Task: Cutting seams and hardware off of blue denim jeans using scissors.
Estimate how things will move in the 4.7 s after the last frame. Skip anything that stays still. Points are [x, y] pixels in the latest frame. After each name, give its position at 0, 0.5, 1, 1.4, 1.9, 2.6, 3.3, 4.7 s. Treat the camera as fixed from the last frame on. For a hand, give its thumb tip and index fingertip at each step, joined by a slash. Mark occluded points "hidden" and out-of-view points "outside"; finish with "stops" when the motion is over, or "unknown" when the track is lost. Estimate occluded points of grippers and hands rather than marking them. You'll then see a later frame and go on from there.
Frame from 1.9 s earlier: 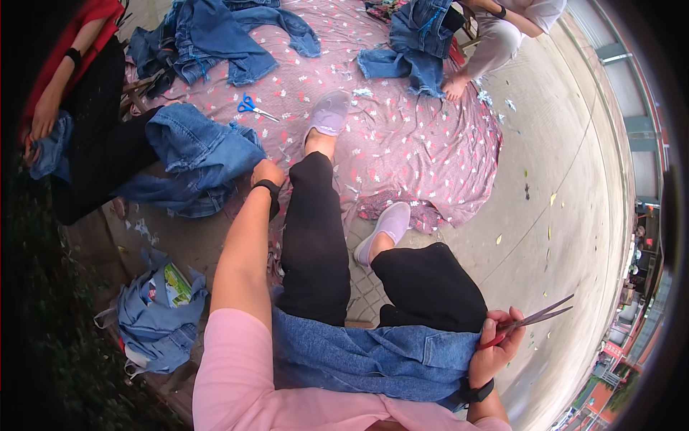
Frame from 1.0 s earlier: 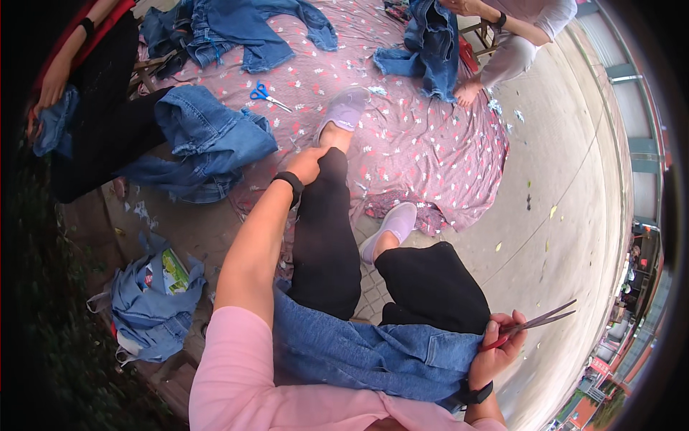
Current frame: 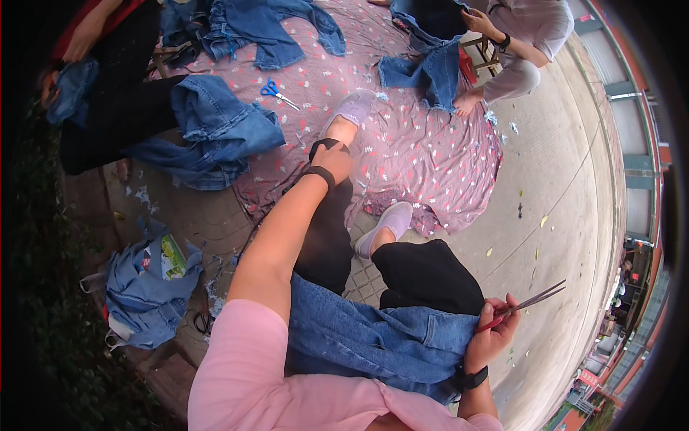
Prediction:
red-handled scissors: [515, 309] [512, 304] [506, 297] [457, 304] [363, 313] [340, 282] [345, 275] [393, 289]
blue denim jeans: [377, 339] [377, 339] [377, 339] [377, 339] [372, 348] [368, 314] [368, 315] [344, 334]
left hand: [342, 167]/[342, 169] [336, 199]/[344, 197] [312, 226]/[309, 203] [299, 240]/[294, 232] [281, 263]/[281, 257] [267, 255]/[267, 255] [276, 248]/[276, 234] [306, 271]/[306, 270]
right hand: [489, 307]/[508, 295] [489, 304]/[506, 293] [484, 300]/[501, 290] [453, 320]/[473, 308] [375, 324]/[383, 312] [350, 296]/[356, 281] [355, 292]/[361, 276] [396, 306]/[407, 294]

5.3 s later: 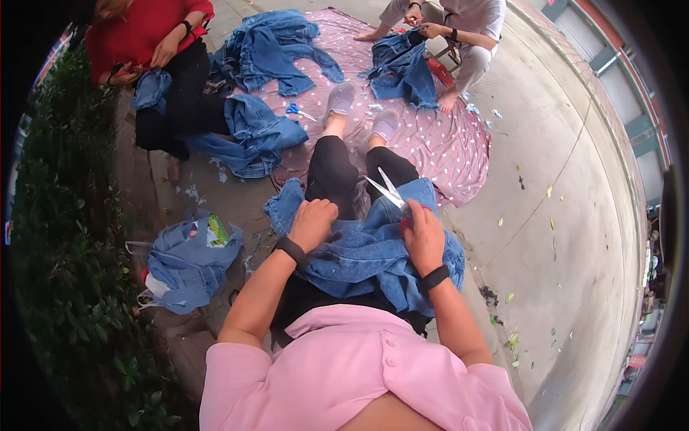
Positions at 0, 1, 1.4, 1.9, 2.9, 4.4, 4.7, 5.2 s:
red-handled scissors: [401, 205] [416, 182] [416, 182] [413, 189] [415, 186] [417, 189] stops
left hand: [329, 219]/[331, 218] [333, 221]/[336, 220] [326, 215]/[327, 215] [313, 199]/[311, 192] [336, 212]/[327, 197] [329, 200]/[320, 183] [289, 197]/[287, 189] [272, 220]/[269, 224]
right hand: [406, 222]/[409, 203] [415, 194]/[420, 175] [416, 197]/[420, 179] [416, 205]/[419, 188] stops

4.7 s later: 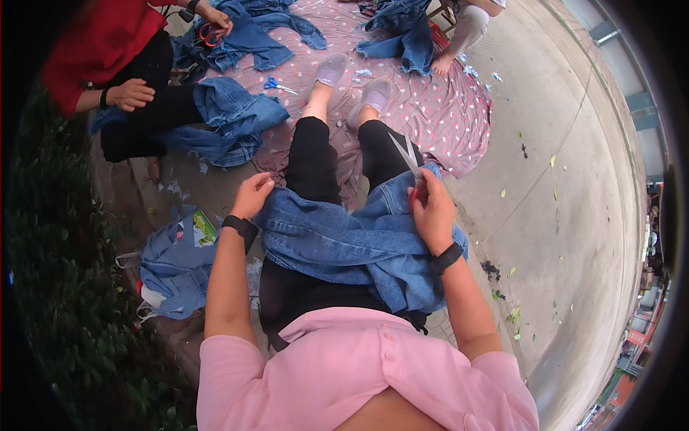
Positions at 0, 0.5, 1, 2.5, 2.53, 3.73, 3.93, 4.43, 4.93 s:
red-handled scissors: [417, 175] [417, 173] [404, 178] [415, 185] [415, 184] [418, 188] [420, 189] [420, 187] [417, 184]
blue denim jeans: [361, 239] [350, 240] [345, 241] [363, 247] [365, 247] [356, 236] stops
left hand: [274, 184]/[271, 175] [259, 209]/[257, 211] [221, 216]/[218, 201] [319, 238]/[324, 206] [318, 239]/[324, 207] [311, 175]/[303, 164] [314, 179]/[308, 168] [317, 176]/[305, 168] [310, 187]/[307, 179]

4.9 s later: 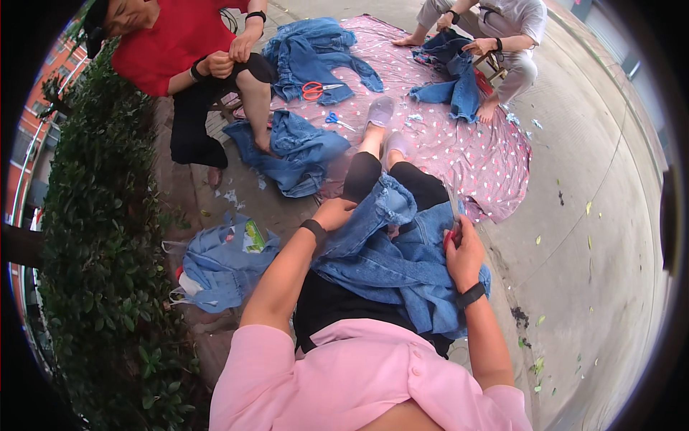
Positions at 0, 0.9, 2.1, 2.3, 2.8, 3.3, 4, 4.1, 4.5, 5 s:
red-handled scissors: [454, 218] [454, 220] [459, 227] [455, 226] [455, 226] [457, 225] [457, 225] [457, 225] [457, 225] [495, 231]
blue denim jeans: [396, 259] [393, 253] [396, 259] [398, 263] [403, 266] [394, 265] [374, 261] [370, 261] [373, 261] [394, 270]
left hand: [360, 213]/[358, 208] [352, 234]/[349, 213] [365, 224]/[363, 190] [376, 230]/[375, 199] [375, 259]/[383, 235] [357, 266]/[368, 244] [296, 210]/[303, 207] [288, 209]/[294, 207] [289, 218]/[289, 213] [307, 215]/[293, 197]
right hand: [450, 234]/[461, 216] [449, 235]/[459, 219] [454, 242]/[462, 225] [449, 241]/[457, 224] [448, 241]/[458, 223] [450, 238]/[461, 220] [451, 241]/[461, 224] [452, 241]/[461, 223] [451, 241]/[460, 223] [485, 245]/[494, 231]

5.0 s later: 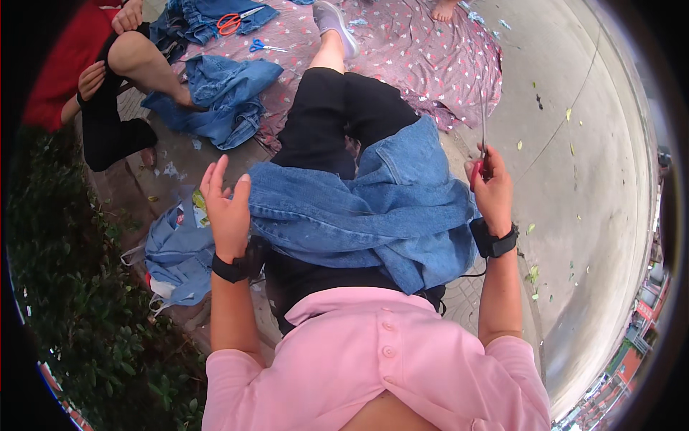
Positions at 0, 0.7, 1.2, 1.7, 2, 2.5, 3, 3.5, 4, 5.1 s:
red-handled scissors: [482, 149] [481, 207] [500, 152] [469, 111] [458, 129] [471, 138] [515, 145] [481, 90] [470, 118] [418, 120]
blue denim jeans: [366, 213] [394, 203] [387, 188] [352, 171] [356, 178] [366, 179] [390, 175] [399, 181] [372, 171] [371, 166]
left hand: [241, 177]/[220, 159] [370, 223]/[363, 210] [241, 169]/[250, 157] [219, 175]/[226, 169] [226, 174]/[232, 168] [238, 165]/[219, 143] [302, 188]/[295, 160] [390, 196]/[385, 141] [343, 161]/[325, 124] [360, 174]/[345, 133]
right hand: [472, 166]/[481, 148] [470, 211]/[469, 212] [492, 158]/[481, 147] [456, 119]/[451, 100] [446, 142]/[447, 122] [455, 167]/[459, 141] [489, 171]/[488, 141] [461, 121]/[450, 85] [449, 150]/[444, 117] [399, 153]/[396, 127]

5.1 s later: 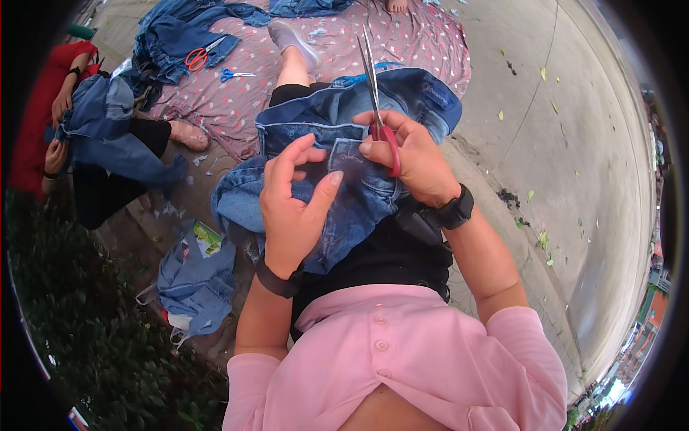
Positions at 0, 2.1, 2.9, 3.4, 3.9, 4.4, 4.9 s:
red-handled scissors: [377, 113] [376, 126] [378, 127] [384, 134] [391, 147] [395, 153] [431, 146]
blue denim jeans: [344, 167] [349, 158] [332, 173] [326, 180] [339, 182] [333, 181] [331, 178]
left hand: [332, 176]/[310, 141] [348, 177]/[350, 163] [246, 173]/[250, 169] [246, 180]/[232, 165] [327, 176]/[320, 172] [311, 162]/[311, 161] [306, 168]/[281, 142]
right hand: [364, 148]/[359, 125] [362, 158]/[352, 138] [364, 158]/[353, 138] [369, 174]/[359, 143] [372, 188]/[365, 148] [377, 197]/[368, 154] [412, 179]/[406, 147]

